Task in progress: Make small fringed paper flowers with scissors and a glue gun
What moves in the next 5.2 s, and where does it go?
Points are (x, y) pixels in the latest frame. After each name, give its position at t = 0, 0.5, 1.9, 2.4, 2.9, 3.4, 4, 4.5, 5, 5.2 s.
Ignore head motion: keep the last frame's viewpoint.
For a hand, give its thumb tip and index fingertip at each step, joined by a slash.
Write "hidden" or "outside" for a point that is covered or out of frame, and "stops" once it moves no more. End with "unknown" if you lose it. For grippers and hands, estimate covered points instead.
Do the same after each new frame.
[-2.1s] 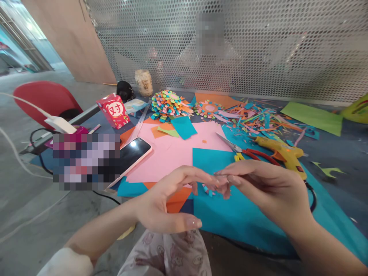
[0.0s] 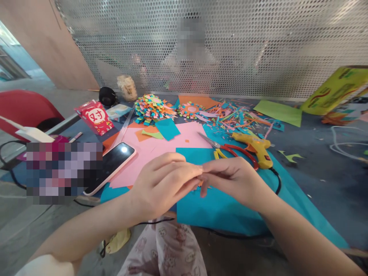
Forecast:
left hand: (198, 179)/(205, 173) (192, 166)/(196, 167) (217, 193)/(226, 157) (216, 206)/(239, 169) (214, 201)/(245, 176) (207, 194)/(250, 180) (228, 183)/(243, 169) (272, 234)/(283, 181) (294, 205)/(279, 197) (315, 234)/(317, 213)
right hand: (194, 178)/(193, 183) (208, 169)/(193, 167) (219, 157)/(207, 156) (230, 171)/(229, 165) (231, 172)/(231, 172) (238, 173)/(235, 175) (218, 188)/(216, 187) (351, 206)/(335, 228) (351, 253)/(360, 263) (299, 234)/(287, 228)

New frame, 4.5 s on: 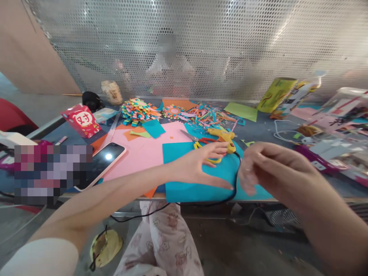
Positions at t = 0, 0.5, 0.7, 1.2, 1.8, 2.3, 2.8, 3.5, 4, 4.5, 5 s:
left hand: (230, 189)/(235, 154) (235, 163)/(232, 164) (248, 180)/(253, 170) (234, 186)/(228, 188) (228, 205)/(214, 189) outside (205, 254)/(195, 244) (200, 237)/(191, 235) (190, 207)/(184, 201) (188, 205)/(185, 200) (178, 221)/(178, 206)
right hand: (251, 152)/(249, 167) (267, 188)/(271, 192) (243, 184)/(235, 180) unknown

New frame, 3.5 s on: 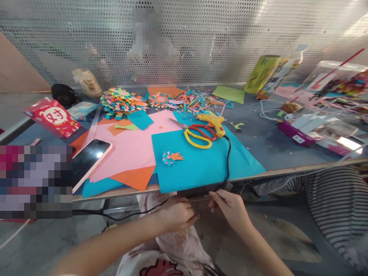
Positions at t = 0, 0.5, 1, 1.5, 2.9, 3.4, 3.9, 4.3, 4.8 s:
small fringed paper flower with orange tails: (170, 158) (170, 158) (170, 158) (170, 158) (170, 158) (175, 150) (164, 123) (162, 128) (168, 126)
left hand: (197, 218)/(189, 218) (186, 193)/(179, 188) (184, 192)/(181, 187) (175, 207)/(174, 193) (172, 148)/(174, 139) (172, 153)/(177, 151) (162, 121)/(163, 121) (162, 121)/(160, 121) (167, 127)/(162, 116)
right hand: (207, 191)/(211, 206) (199, 193)/(202, 196) (207, 194)/(206, 194) (233, 211)/(226, 202) unknown

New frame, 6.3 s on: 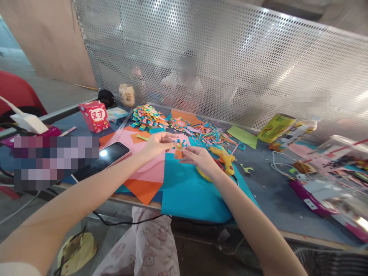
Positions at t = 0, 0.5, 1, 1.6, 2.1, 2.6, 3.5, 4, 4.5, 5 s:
small fringed paper flower with orange tails: (180, 148) (182, 151) (182, 151) (182, 152) (181, 154) (183, 155) (182, 152) stops
left hand: (180, 146)/(178, 138) (180, 138)/(180, 141) (182, 149)/(178, 142) (183, 149)/(178, 142) (182, 147)/(178, 142) (184, 155)/(181, 145) (185, 153)/(177, 146) (183, 154)/(179, 144) stops
right hand: (180, 152)/(178, 151) (184, 149)/(185, 149) (186, 146)/(183, 148) (185, 147)/(185, 150) (183, 154)/(186, 151) (185, 150)/(185, 150) (181, 154)/(183, 153) (179, 155)/(180, 156) (183, 151)/(182, 154) (186, 147)/(184, 155)

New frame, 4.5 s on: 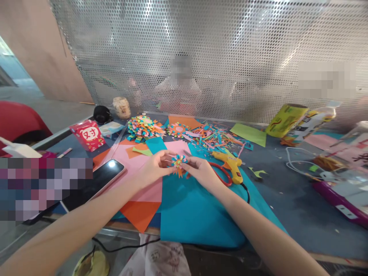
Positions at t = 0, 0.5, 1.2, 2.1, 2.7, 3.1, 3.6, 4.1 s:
small fringed paper flower with orange tails: (179, 163) (180, 163) (179, 162) (178, 164) (181, 168) (183, 174) (185, 179) (183, 175)
left hand: (179, 170)/(176, 155) (178, 169)/(176, 154) (176, 166)/(171, 147) (175, 165)/(165, 139) (178, 169)/(167, 137) (181, 177)/(171, 134) (184, 182)/(166, 128) (180, 178)/(167, 132)
right hand: (178, 164)/(180, 166) (181, 160)/(182, 167) (179, 164)/(181, 169) (180, 164)/(183, 166) (183, 169)/(182, 167) (185, 174)/(185, 174) (188, 181)/(187, 183) (186, 177)/(190, 177)

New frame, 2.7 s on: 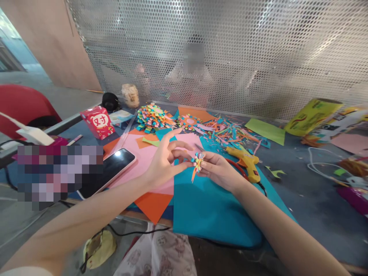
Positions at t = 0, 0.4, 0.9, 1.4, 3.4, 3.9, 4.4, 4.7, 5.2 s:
small fringed paper flower with orange tails: (197, 163) (201, 170) (204, 175) (204, 171) (197, 167) (197, 171) (197, 170) (197, 168) (197, 167)
left hand: (194, 164)/(183, 128) (199, 172)/(191, 125) (203, 179)/(187, 118) (201, 175)/(191, 122) (179, 173)/(210, 171) unknown
right hand: (200, 164)/(197, 162) (203, 170)/(201, 169) (208, 178)/(204, 179) (205, 173)/(208, 173) (197, 172)/(204, 180) (196, 174)/(203, 182) (195, 172)/(201, 179) stops

